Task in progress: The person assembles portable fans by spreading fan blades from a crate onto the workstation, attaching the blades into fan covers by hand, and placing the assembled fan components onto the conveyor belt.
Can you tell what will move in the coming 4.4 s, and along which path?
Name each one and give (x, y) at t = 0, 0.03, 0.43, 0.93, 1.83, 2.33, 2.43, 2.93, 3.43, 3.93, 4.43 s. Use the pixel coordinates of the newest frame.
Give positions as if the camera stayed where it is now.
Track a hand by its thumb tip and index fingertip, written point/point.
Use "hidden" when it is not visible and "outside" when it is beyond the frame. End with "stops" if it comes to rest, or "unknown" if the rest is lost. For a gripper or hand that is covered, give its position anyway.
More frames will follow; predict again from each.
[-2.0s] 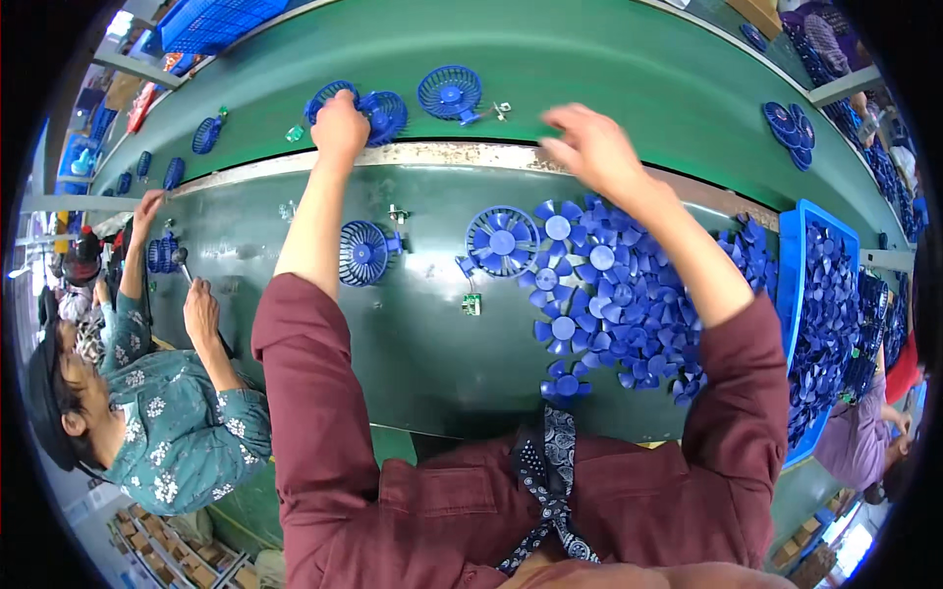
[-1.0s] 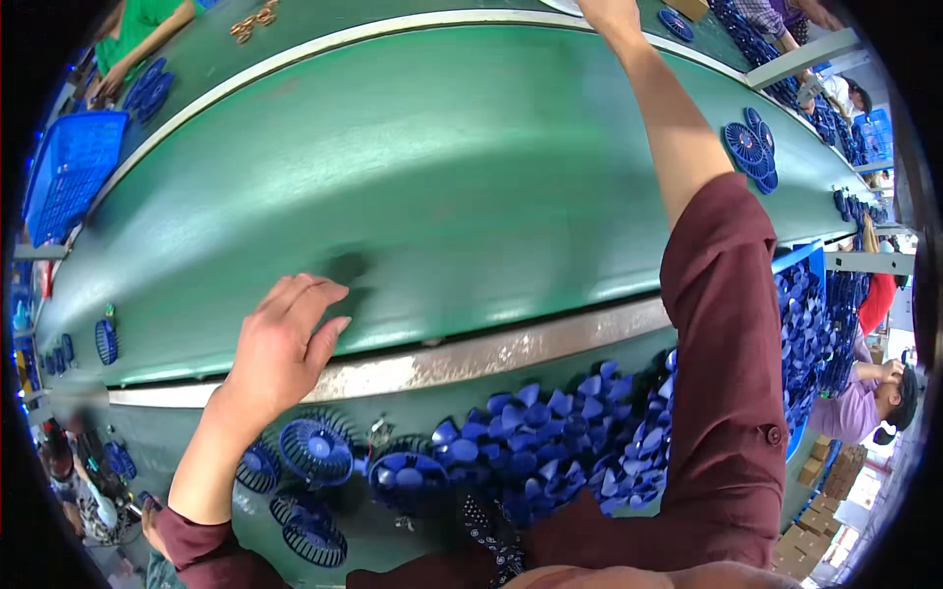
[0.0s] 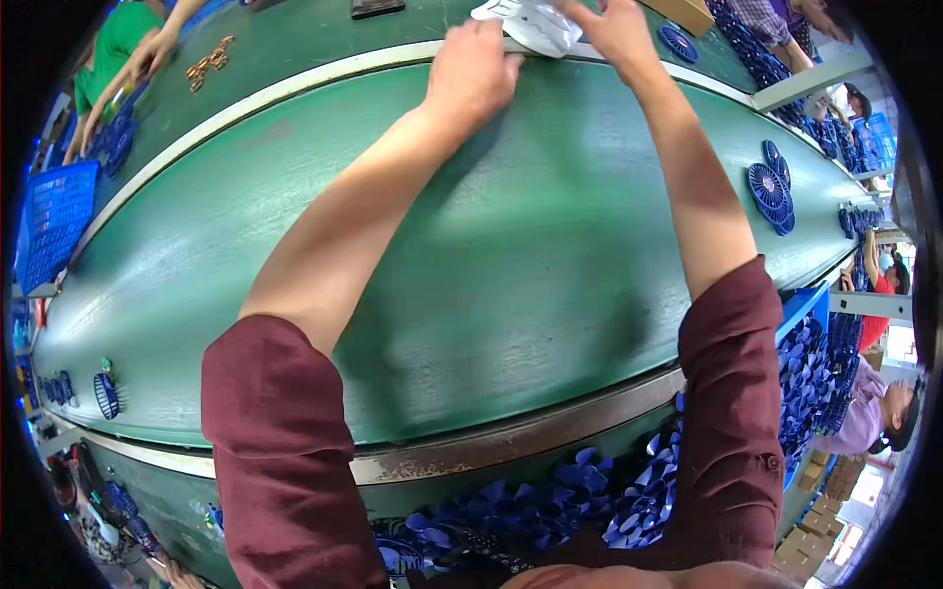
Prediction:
white desk fan: (530, 21) (546, 21) outside outside outside outside outside outside outside outside hidden
left hand: (516, 62)/(498, 22) (521, 55)/(500, 17) (541, 75)/(523, 38) (560, 72)/(543, 35) (558, 62)/(562, 22) (566, 61)/(562, 23) (559, 59)/(547, 28) (453, 289)/(455, 247) (252, 537)/(231, 515) (221, 583)/(213, 570) (229, 578)/(223, 566)

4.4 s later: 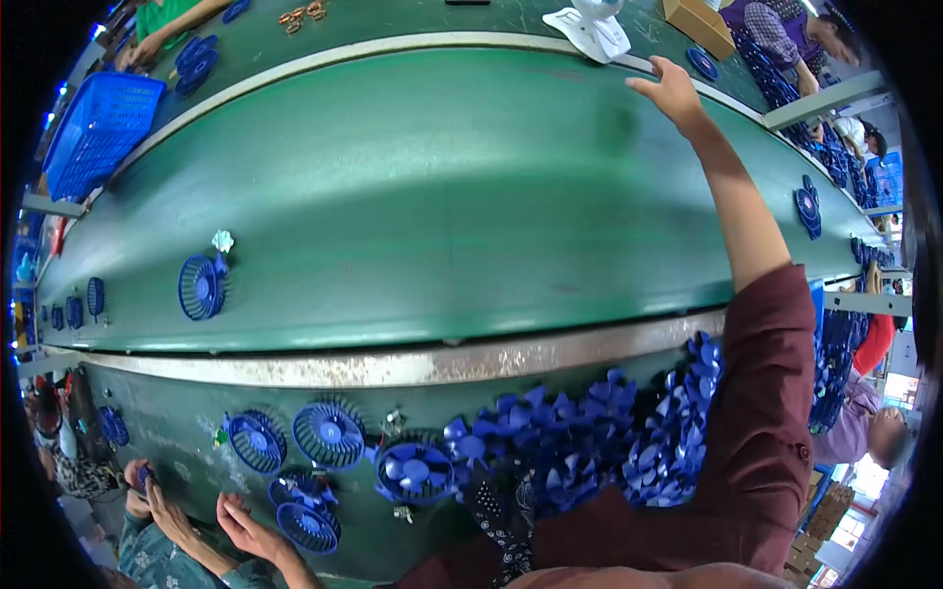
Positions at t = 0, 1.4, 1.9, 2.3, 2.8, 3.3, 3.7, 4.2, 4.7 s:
blue fan cover: (202, 286) (202, 286) (202, 286) (264, 318) outside outside outside (449, 585) (650, 544)
blue fan blade: hidden hidden (427, 572) (428, 580) (427, 553) (424, 584) (414, 577) (446, 560) (650, 544)
left hand: (225, 507)/(221, 495) (231, 380)/(224, 365) (242, 224)/(230, 229) (258, 225)/(251, 230) (314, 493)/(338, 468) (387, 584)/(412, 570) (410, 572)/(404, 555) (440, 560)/(420, 536) (442, 530)/(441, 521)
right hand: (627, 81)/(652, 58) (581, 449)/(581, 430) (435, 516)/(427, 497) (434, 518)/(426, 505) (431, 513)/(427, 501) outside (425, 576)/(418, 583) (449, 545)/(449, 522) (576, 363)/(577, 355)

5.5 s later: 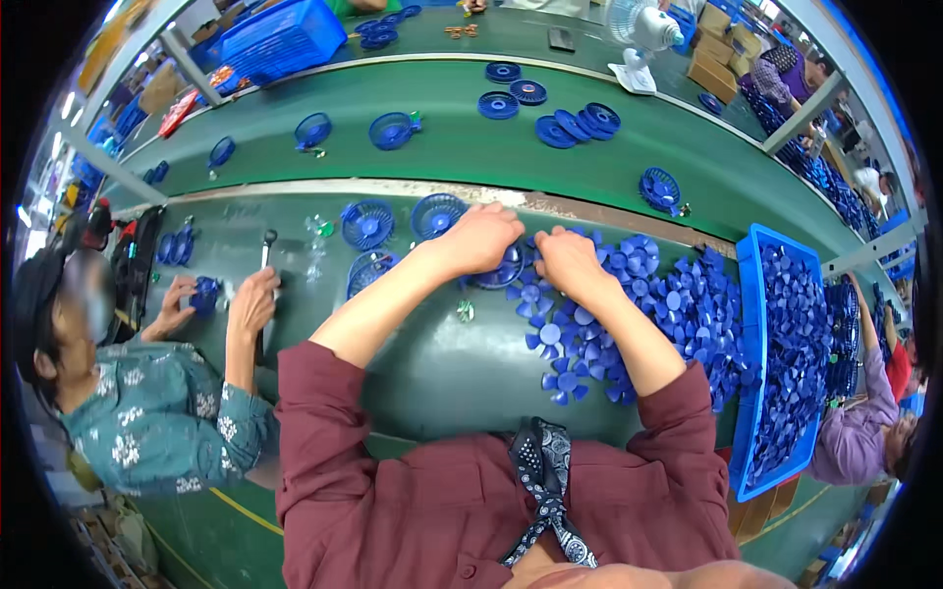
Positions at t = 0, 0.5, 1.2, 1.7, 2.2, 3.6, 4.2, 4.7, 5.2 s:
blue fan cover with blade: (495, 261) (503, 262) (542, 267) (532, 204) (590, 159) stops
blue fan cover: (390, 131) (390, 131) (390, 131) (390, 131) (450, 130) (528, 308) (724, 220) stops
blue fan cover: (312, 130) (312, 130) (312, 130) (312, 130) (312, 130) (312, 130) (400, 125) (438, 121) (452, 265)
blue fan blade: hidden (579, 237) (550, 280) (583, 277) (536, 298) hidden (678, 185) stops
blue fan blade: hidden hidden hidden hidden hidden hidden hidden (644, 249) (496, 338)
left hand: (501, 244)/(511, 236) (489, 236)/(486, 218) (515, 240)/(542, 257) (530, 192)/(540, 198) (418, 130)/(417, 134) (522, 320)/(521, 286) (385, 113)/(365, 113) (418, 120)/(422, 130) (445, 259)/(453, 255)
right hand: (546, 258)/(545, 247) (576, 257)/(587, 225) (551, 305)/(557, 271) (588, 307)/(599, 276) (528, 324)/(538, 293) (531, 331)/(538, 292) (662, 191)/(680, 176) (645, 257)/(651, 234) (491, 384)/(487, 369)

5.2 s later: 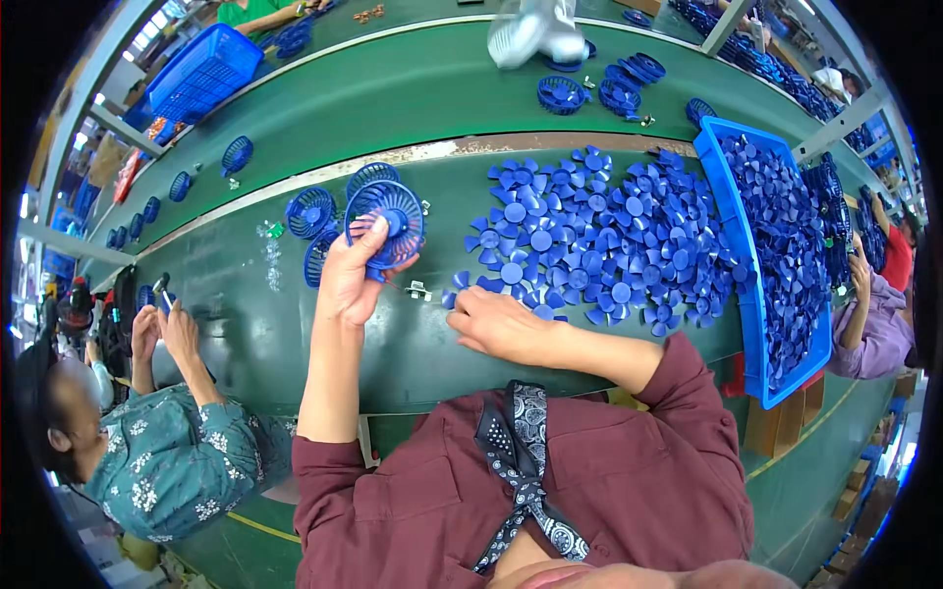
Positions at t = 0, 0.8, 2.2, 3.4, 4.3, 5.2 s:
blue fan cover: (371, 180) (371, 180) (368, 196) (463, 227) (463, 210) (556, 78)
blue fan cover: (385, 224) (417, 218) (608, 74) stops
blue fan cover: (237, 155) (237, 155) (237, 155) (237, 155) (237, 155) (356, 109)
blue fan blade: (461, 292) (471, 300) (608, 71) stops
blue fan blade: hidden hidden (587, 163) (467, 229) (460, 208) (556, 78)
left hand: (381, 221)/(391, 217) (410, 216)/(415, 205) (356, 180)/(351, 163) (444, 222)/(462, 221) (451, 201)/(442, 193) (329, 117)/(334, 124)
right hand: (468, 339)/(459, 324) (490, 315)/(475, 289) (589, 157)/(592, 144) (478, 253)/(476, 232) (476, 207)/(489, 198) (523, 184)/(513, 162)

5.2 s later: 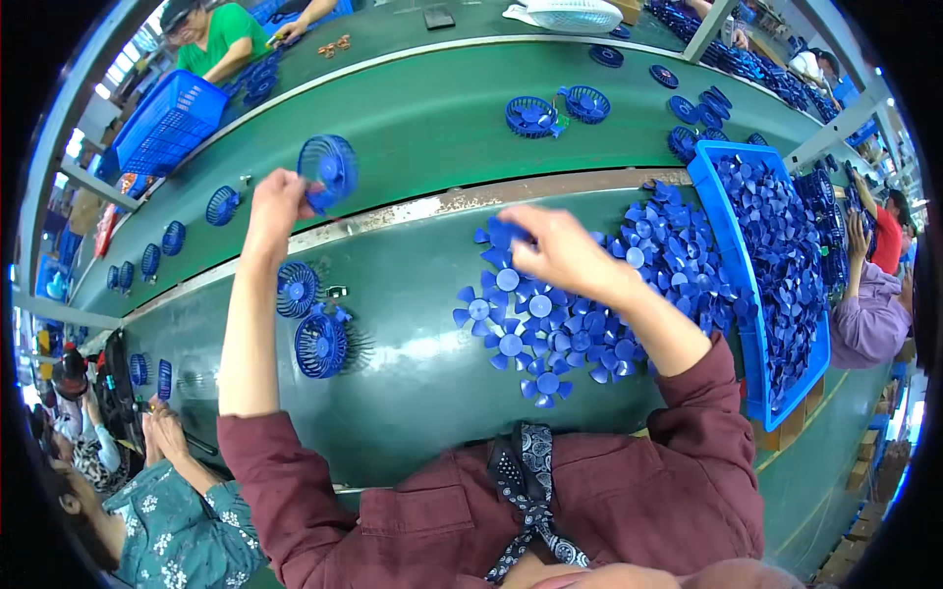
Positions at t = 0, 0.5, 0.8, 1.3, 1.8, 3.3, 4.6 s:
blue fan cover: (327, 169) (392, 382) (382, 369) (385, 342) (389, 352) (541, 124) (541, 124)
blue fan cover: (222, 205) (222, 205) (222, 205) (222, 205) (222, 205) (307, 178) (445, 324)
blue fan blade: (504, 236) (478, 394) (468, 398) (420, 328) (412, 340) (541, 124) (541, 124)
blue fan blade: hidden hidden hidden hidden hidden (496, 226) (445, 317)
left hand: (299, 179)/(305, 186) (374, 334)/(372, 320) (368, 323)/(388, 322) (397, 293)/(435, 296) (440, 324)/(438, 309) (283, 168)/(293, 175) (440, 326)/(424, 304)
right hand: (516, 248)/(504, 222) (482, 377)/(470, 363) (484, 383)/(475, 370) (468, 333)/(457, 304) (462, 330)/(452, 280) (495, 237)/(502, 216) (448, 337)/(454, 311)

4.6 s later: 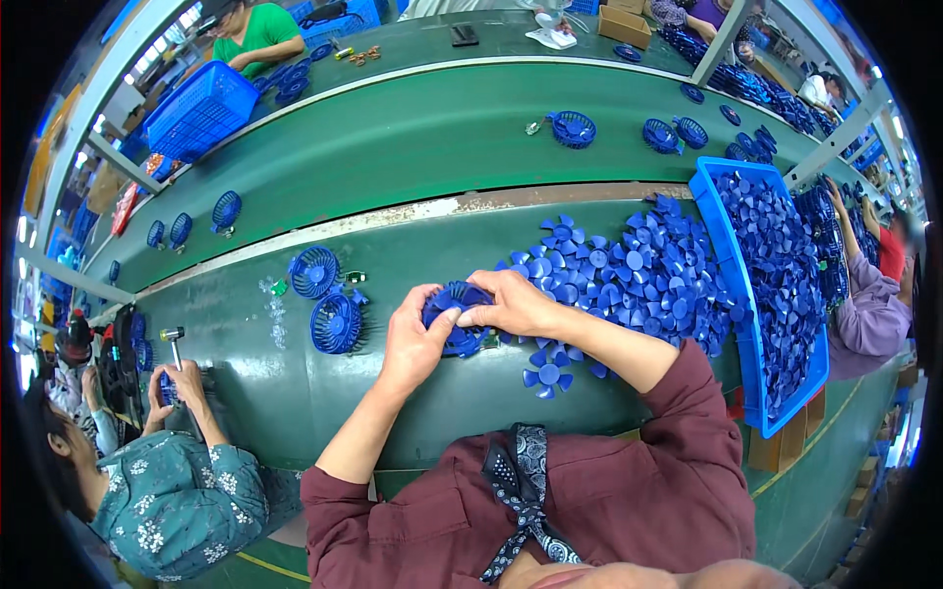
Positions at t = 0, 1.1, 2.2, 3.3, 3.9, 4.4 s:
blue fan cover: (458, 317) (552, 142) stops
blue fan cover: (225, 211) (225, 211) (427, 340) (450, 303) (448, 307) (455, 317)
blue fan blade: (458, 314) (552, 142) stops
blue fan blade: hidden hidden hidden (507, 290) (455, 303) (456, 314)
left hand: (455, 313)/(441, 292) (287, 224)/(279, 218) (441, 375)/(439, 359) (446, 302)/(453, 298) (445, 305)/(454, 300) (455, 315)/(451, 297)
right hand: (462, 323)/(469, 301) (506, 355)/(498, 340) (494, 388)/(480, 374) (511, 312)/(512, 279) (462, 327)/(456, 302) (463, 324)/(478, 303)

